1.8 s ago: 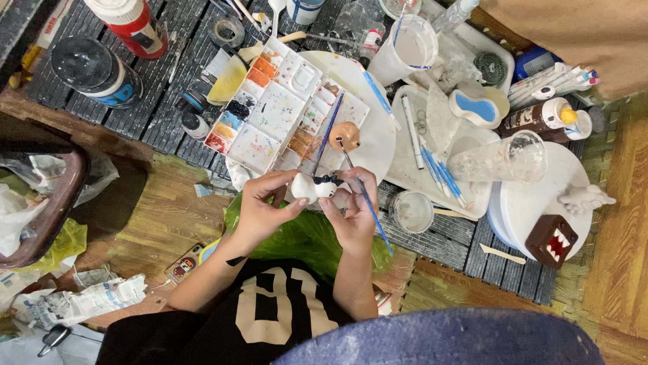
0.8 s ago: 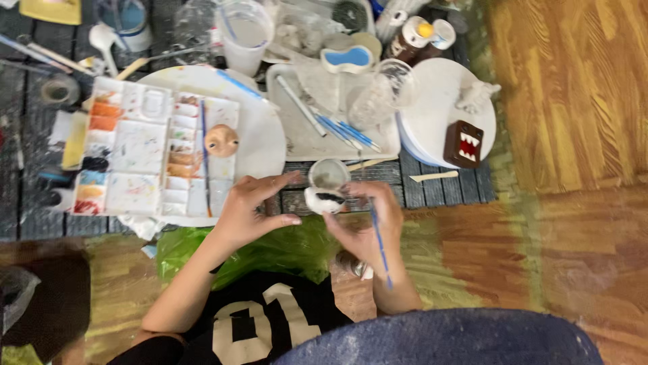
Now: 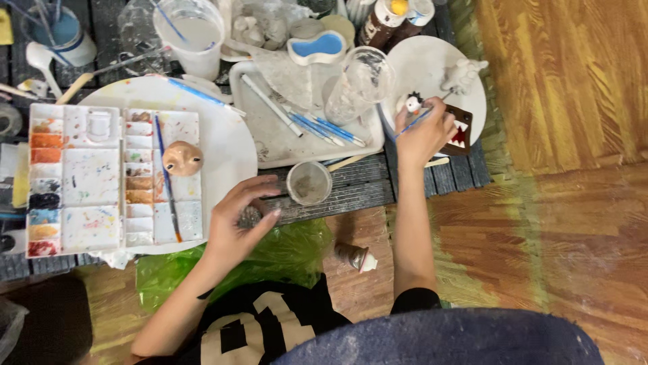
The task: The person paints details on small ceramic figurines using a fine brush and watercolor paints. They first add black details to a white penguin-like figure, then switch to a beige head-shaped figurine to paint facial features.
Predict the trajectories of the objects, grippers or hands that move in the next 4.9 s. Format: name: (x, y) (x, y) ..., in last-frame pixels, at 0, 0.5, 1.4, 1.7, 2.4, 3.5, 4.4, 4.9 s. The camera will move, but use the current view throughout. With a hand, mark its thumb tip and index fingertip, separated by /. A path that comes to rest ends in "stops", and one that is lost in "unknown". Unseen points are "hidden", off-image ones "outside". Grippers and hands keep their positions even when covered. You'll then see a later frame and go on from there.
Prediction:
fine light-blue paintbrush: (422, 114) hidden hidden (110, 249) (104, 256) (249, 169) outside outside
left hand: (277, 214)/(275, 193) (89, 245)/(64, 238) (116, 239)/(107, 236) (114, 249)/(106, 243) (119, 252)/(111, 246) (115, 241)/(105, 247) (103, 254)/(83, 241) (104, 257)/(94, 256)
right hand: (405, 109)/(427, 102) (401, 116)/(436, 113) (135, 248)/(131, 244) (136, 249)/(135, 246) (116, 248)/(119, 251) (236, 134)/(241, 126) (79, 2)/outside (108, 112)/(104, 92)

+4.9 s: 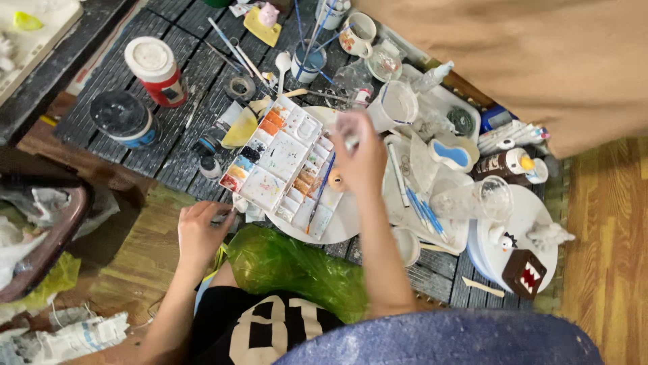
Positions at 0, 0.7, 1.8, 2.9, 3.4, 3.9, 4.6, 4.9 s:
beige head-shaped figurine: (336, 179) (336, 179) (348, 173) (371, 215) (369, 217) (370, 215) (371, 221) (358, 223)
left hand: (231, 214)/(227, 209) (243, 213)/(241, 198) (300, 239)/(307, 228) (347, 239)/(347, 216) (366, 251)/(366, 235) (359, 245)/(360, 230) (327, 227)/(330, 208) (345, 244)/(339, 212)
right hand: (334, 132)/(344, 121) (258, 226)/(263, 201) (330, 183)/(378, 159) (391, 230)/(377, 182) (389, 230)/(373, 186) (392, 228)/(366, 186) (395, 234)/(369, 189) (380, 234)/(360, 187)

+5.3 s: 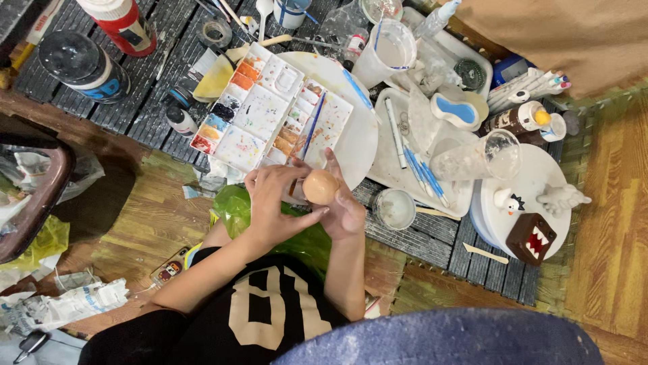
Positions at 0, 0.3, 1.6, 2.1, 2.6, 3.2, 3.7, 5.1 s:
beige head-shaped figurine: (320, 187) (316, 189) (244, 163) (253, 163) (271, 167) (274, 169) (273, 171) (87, 215)
dark-blue flat paintbrush with orange bristles: (311, 134) (311, 134) (305, 141) (378, 160) (341, 185) (342, 192) (351, 195) (353, 13)
left hand: (323, 209)/(301, 171) (316, 211)/(300, 173) (262, 175)/(222, 161) (268, 171)/(231, 156) (282, 178)/(250, 168) (284, 178)/(251, 172) (283, 181)/(250, 171) (124, 218)/(47, 220)
right hand: (339, 194)/(324, 147) (335, 197)/(324, 144) (304, 132)/(319, 130) (402, 146)/(400, 135) (347, 181)/(355, 175) (350, 191)/(358, 184) (356, 195)/(366, 188) (371, 12)/(371, 10)

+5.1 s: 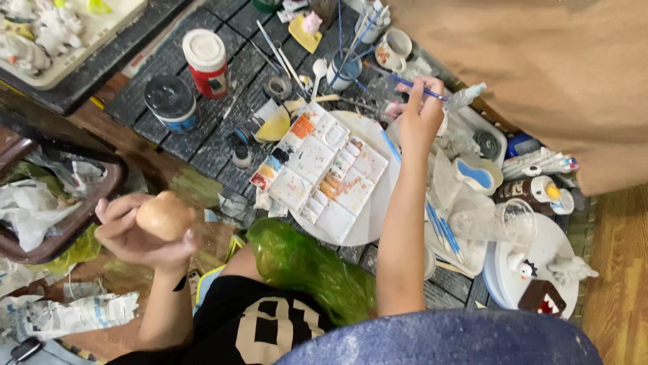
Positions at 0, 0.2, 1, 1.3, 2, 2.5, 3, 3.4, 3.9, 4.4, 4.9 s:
beige head-shaped figurine: (166, 216) (147, 214) (145, 208) (146, 207) (154, 206) (153, 207) (161, 208) (173, 204) (212, 202) (204, 200) (207, 201)
dark-blue flat paintbrush with orange bristles: (405, 82) (395, 80) (378, 69) (380, 69) (398, 69) (384, 71) (382, 83) (399, 169) (294, 237) (296, 244) (355, 152)
left hand: (194, 223)/(134, 215) (178, 221)/(118, 217) (175, 214)/(114, 211) (175, 214)/(115, 211) (181, 215)/(124, 210) (180, 215)/(121, 210) (188, 216)/(132, 211) (202, 213)/(145, 204) (227, 213)/(185, 196) stops
right hand: (417, 82)/(416, 81) (406, 79)/(410, 79) (390, 79)/(386, 70) (394, 75)/(388, 67) (413, 79)/(414, 72) (397, 78)/(396, 71) (385, 95)/(386, 89) (429, 190)/(429, 190) (297, 253)/(301, 247) (302, 263)/(301, 256) (359, 161)/(364, 158)

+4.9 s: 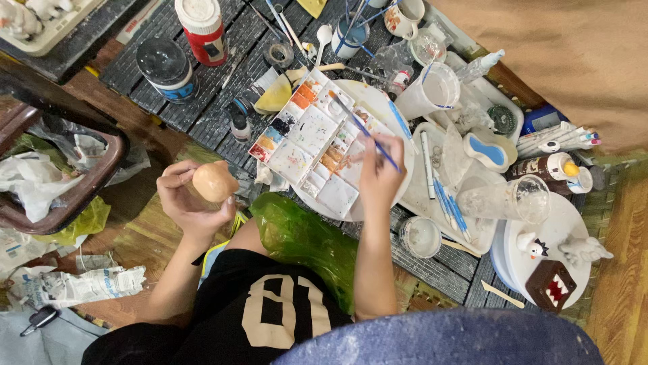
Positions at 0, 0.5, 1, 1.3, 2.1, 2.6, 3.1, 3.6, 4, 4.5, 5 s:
beige head-shaped figurine: (215, 181) (209, 182) (213, 183) (216, 185) (292, 159) (301, 165) (302, 166) (302, 166) (300, 166) (300, 168) (308, 174)
dark-blue flat paintbrush with orange bristles: (364, 132) (357, 98) (357, 97) (351, 101) (374, 202) (373, 208) (367, 204) (388, 191) (390, 201) (384, 205) (383, 198)
left hand: (231, 194)/(189, 177) (228, 193)/(182, 179) (229, 196)/(187, 182) (231, 195)/(189, 181) (303, 176)/(273, 154) (312, 181)/(282, 159) (313, 180)/(281, 163) (314, 180)/(281, 165) (311, 179)/(280, 164) (312, 181)/(281, 165) (318, 187)/(291, 170)
right hand: (369, 141)/(374, 139) (364, 101)/(364, 99) (363, 102)/(363, 100) (355, 109)/(356, 103) (391, 202)/(390, 200) (384, 206)/(385, 203) (376, 203)/(378, 199) (409, 195)/(407, 191) (405, 204)/(403, 199) (406, 204)/(401, 198) (397, 193)/(391, 192)

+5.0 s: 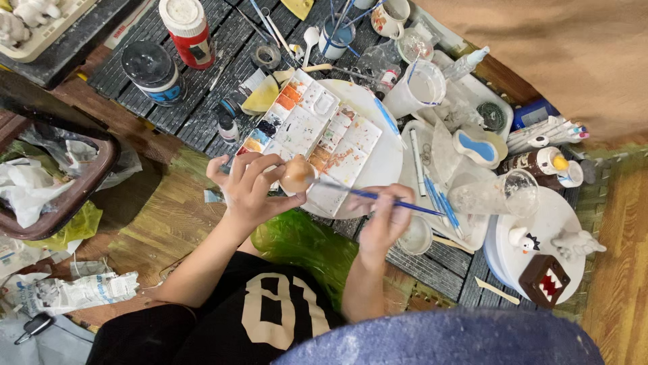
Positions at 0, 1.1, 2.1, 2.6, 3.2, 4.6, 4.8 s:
beige head-shaped figurine: (297, 174) (293, 177) (293, 178) (288, 176) (293, 176) (300, 197) (297, 180)
dark-blue flat paintbrush with orange bristles: (373, 197) (374, 193) (378, 220) (390, 209) (387, 209) (407, 186) (394, 205)
left hand: (307, 187)/(279, 170) (297, 195)/(280, 167) (297, 197)/(278, 168) (273, 182)/(290, 167) (272, 172)/(304, 174) (285, 198)/(302, 187) (279, 175)/(308, 178)
right hand: (386, 192)/(380, 191) (399, 193)/(392, 192) (384, 226)/(384, 219) (417, 214)/(408, 208) (413, 214)/(402, 208) (429, 182)/(418, 183) (424, 211)/(412, 204)

